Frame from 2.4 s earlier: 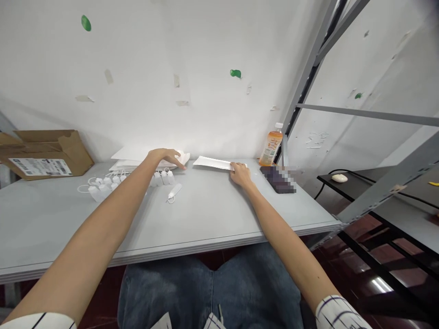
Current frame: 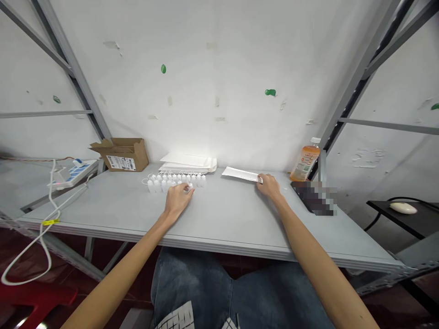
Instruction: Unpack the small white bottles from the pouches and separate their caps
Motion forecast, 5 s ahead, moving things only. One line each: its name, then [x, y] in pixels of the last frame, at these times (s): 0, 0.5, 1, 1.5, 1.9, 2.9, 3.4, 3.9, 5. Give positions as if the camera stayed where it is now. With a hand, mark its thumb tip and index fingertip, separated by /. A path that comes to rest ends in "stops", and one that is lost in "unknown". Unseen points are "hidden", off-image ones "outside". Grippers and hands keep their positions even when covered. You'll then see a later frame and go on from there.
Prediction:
left hand: [192, 188]/[191, 189] [193, 190]/[187, 193] [190, 190]/[183, 196] [185, 177]/[187, 177] [180, 177]/[188, 180] [186, 173]/[189, 179] [184, 172]/[187, 174] [189, 177]/[189, 180] [211, 176]/[204, 175]

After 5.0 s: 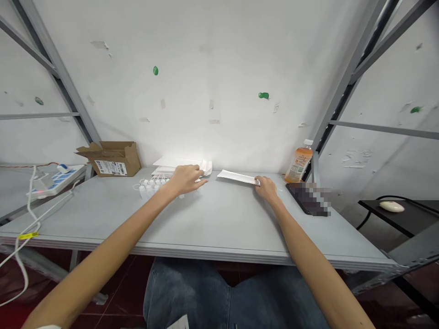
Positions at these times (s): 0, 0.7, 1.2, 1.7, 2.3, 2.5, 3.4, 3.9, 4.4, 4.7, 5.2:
white paper pouch: [238, 177] [237, 166] [222, 164] [227, 160] [228, 156] [227, 156] [183, 161] [183, 162] stops
small white bottle: hidden hidden hidden hidden hidden hidden [250, 182] [245, 187] [238, 190] [236, 189] [233, 182]
small white bottle: hidden hidden hidden hidden hidden hidden [252, 187] [247, 191] [241, 195] [241, 189] [236, 190]
left hand: [206, 180]/[199, 179] [231, 181]/[236, 159] [223, 169]/[229, 163] [229, 165]/[235, 165] [235, 166]/[238, 163] [232, 165]/[236, 163] [190, 163]/[192, 150] [205, 160]/[204, 155] [246, 197]/[235, 198] [242, 193]/[237, 195] [233, 186]/[234, 188]
right hand: [259, 185]/[254, 180] [246, 172]/[239, 168] [258, 168]/[253, 169] [252, 179]/[249, 178] [252, 178]/[246, 180] [249, 178]/[249, 180] [251, 178]/[253, 182] [248, 179]/[251, 187] [241, 178]/[243, 188] [240, 172]/[240, 182] [239, 183]/[239, 178]

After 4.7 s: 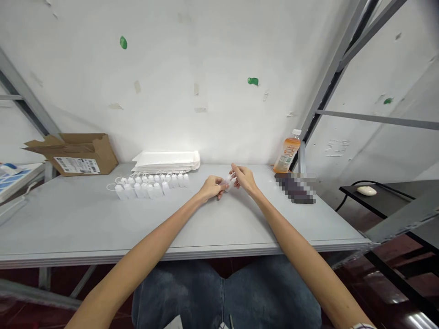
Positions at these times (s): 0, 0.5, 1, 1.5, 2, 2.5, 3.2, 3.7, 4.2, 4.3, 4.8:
small white bottle: [226, 183] [224, 176] [204, 183] [182, 192] [171, 193] [171, 188] stops
small white bottle: [232, 183] [227, 184] [227, 184] [215, 186] [189, 188] [181, 187] stops
left hand: [232, 186]/[227, 189] [223, 180]/[224, 182] unknown
right hand: [230, 165]/[230, 175] [229, 176]/[230, 171] [225, 181]/[227, 178] [213, 190]/[213, 181] [187, 194]/[188, 191] [183, 193]/[179, 189] [188, 194]/[183, 186] [226, 180]/[226, 182] [231, 182]/[234, 187] stops

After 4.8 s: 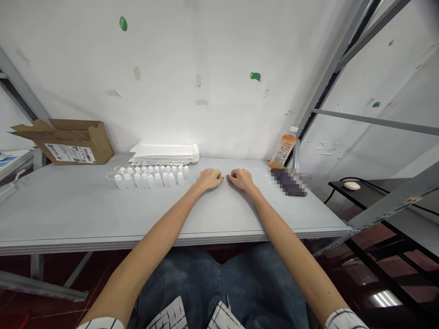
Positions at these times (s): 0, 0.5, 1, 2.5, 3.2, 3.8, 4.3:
small white bottle: [180, 178] [180, 178] [180, 178] [181, 178] [225, 173] stops
left hand: [222, 177]/[217, 183] [222, 178]/[217, 183] [223, 178]/[218, 183] [163, 134]/[165, 144] [225, 170]/[227, 167] [221, 174]/[222, 176] [222, 174]/[222, 181]
right hand: [230, 175]/[232, 181] [229, 175]/[231, 181] [230, 176]/[232, 181] [180, 171]/[177, 168] [227, 169]/[228, 173] [225, 171]/[224, 173] [226, 171]/[223, 173]

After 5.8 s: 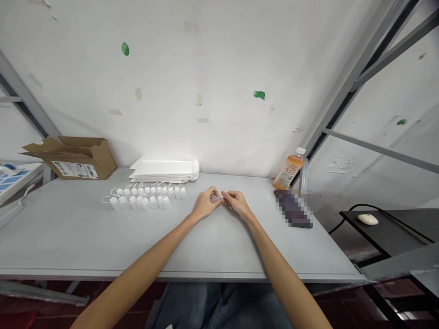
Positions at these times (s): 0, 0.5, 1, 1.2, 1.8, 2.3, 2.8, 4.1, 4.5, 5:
left hand: [223, 201]/[217, 198] [224, 200]/[216, 202] [223, 201]/[220, 196] [222, 199]/[221, 197] [224, 197]/[222, 202] [221, 190]/[216, 200] [220, 190]/[214, 200] [224, 200]/[224, 194] stops

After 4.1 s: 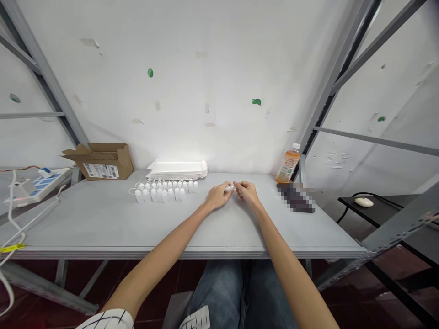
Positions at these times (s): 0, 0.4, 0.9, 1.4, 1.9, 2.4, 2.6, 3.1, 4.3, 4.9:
small white bottle cap: hidden hidden hidden [238, 186] hidden hidden hidden [253, 192] [247, 190] [248, 191]
left hand: [232, 190]/[232, 187] [232, 192]/[232, 189] [233, 190]/[231, 193] [232, 185]/[230, 194] [233, 187]/[228, 195] stops
right hand: [232, 181]/[236, 188] [231, 184]/[235, 191] [231, 184]/[234, 188] [237, 184]/[238, 180] [250, 188]/[248, 188] [258, 188]/[264, 189] [259, 190]/[262, 192] [258, 180]/[254, 188] [251, 181]/[248, 185] [246, 190]/[246, 191]

